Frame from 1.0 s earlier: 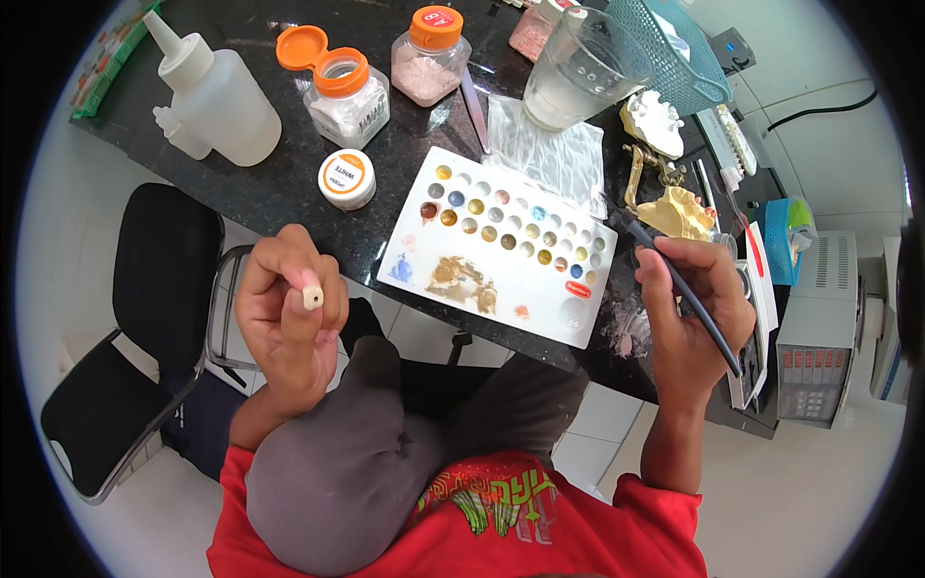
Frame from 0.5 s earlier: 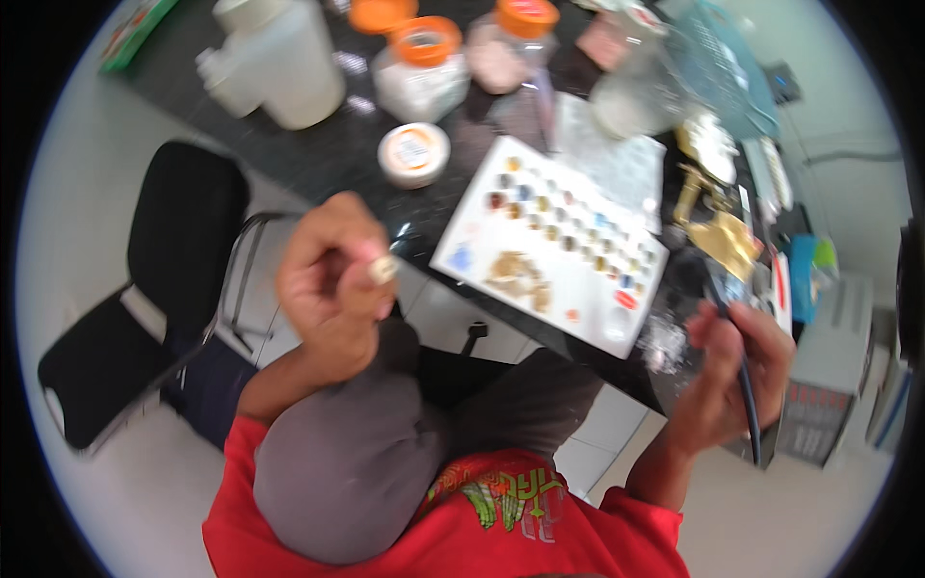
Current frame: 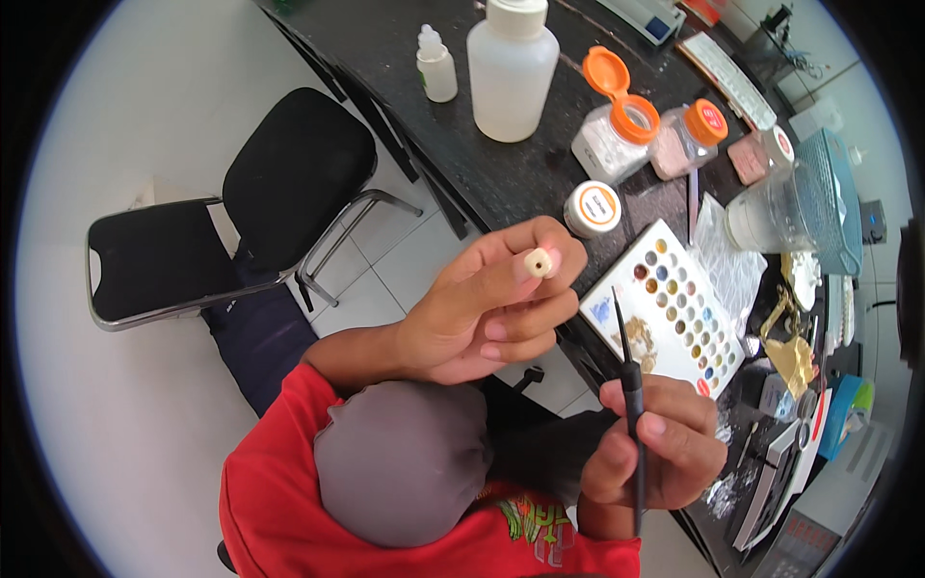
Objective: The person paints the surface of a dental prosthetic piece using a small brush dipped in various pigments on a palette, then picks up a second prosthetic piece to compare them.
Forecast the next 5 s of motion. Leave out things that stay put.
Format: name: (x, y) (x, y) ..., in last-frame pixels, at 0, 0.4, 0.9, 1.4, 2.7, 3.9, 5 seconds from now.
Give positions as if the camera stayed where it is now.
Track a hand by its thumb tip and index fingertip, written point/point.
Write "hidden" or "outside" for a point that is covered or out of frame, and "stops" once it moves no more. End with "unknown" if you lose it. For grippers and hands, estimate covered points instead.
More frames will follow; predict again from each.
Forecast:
small ivory dental crown: (538, 263) (540, 228) (542, 228) (541, 229) (554, 277) stops
thin black paintbrush: (633, 405) (587, 357) (580, 358) (576, 357) (624, 395) (609, 391) (612, 388)
left hand: (537, 257)/(536, 270) (532, 231)/(535, 246) (531, 228)/(539, 245) (533, 233)/(537, 247) (538, 268)/(550, 265) stops
right hand: (589, 431)/(648, 416) (554, 367)/(605, 363) (548, 363)/(596, 362) (548, 366)/(595, 358) (594, 414)/(643, 403) (578, 403)/(629, 396) (595, 418)/(631, 388)

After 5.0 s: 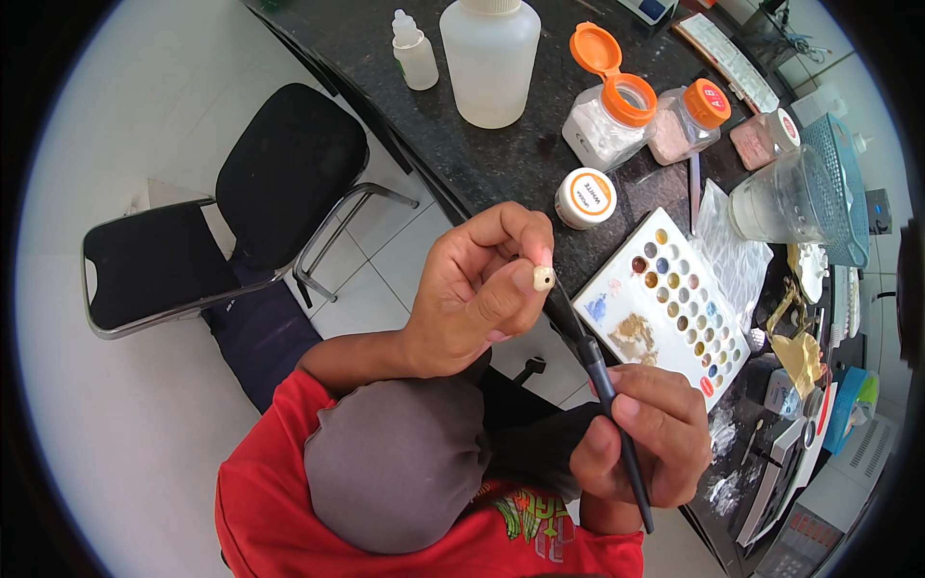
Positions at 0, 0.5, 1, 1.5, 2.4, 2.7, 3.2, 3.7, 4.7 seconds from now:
small ivory dental crown: (543, 277) (555, 273) (589, 283) (588, 285) (587, 290) stops
thin black paintbrush: (606, 394) (649, 412) (640, 405) (631, 404) (632, 405) (649, 412) (629, 406) stops
left hand: (524, 272)/(541, 264) (539, 272)/(536, 258) (562, 274)/(561, 265) unknown
right hand: (588, 426)/(627, 394) (618, 434)/(668, 419) (618, 419)/(655, 403) (610, 414)/(645, 403) (613, 417)/(647, 406) (630, 425)/(664, 406) (608, 415)/(642, 399) stops

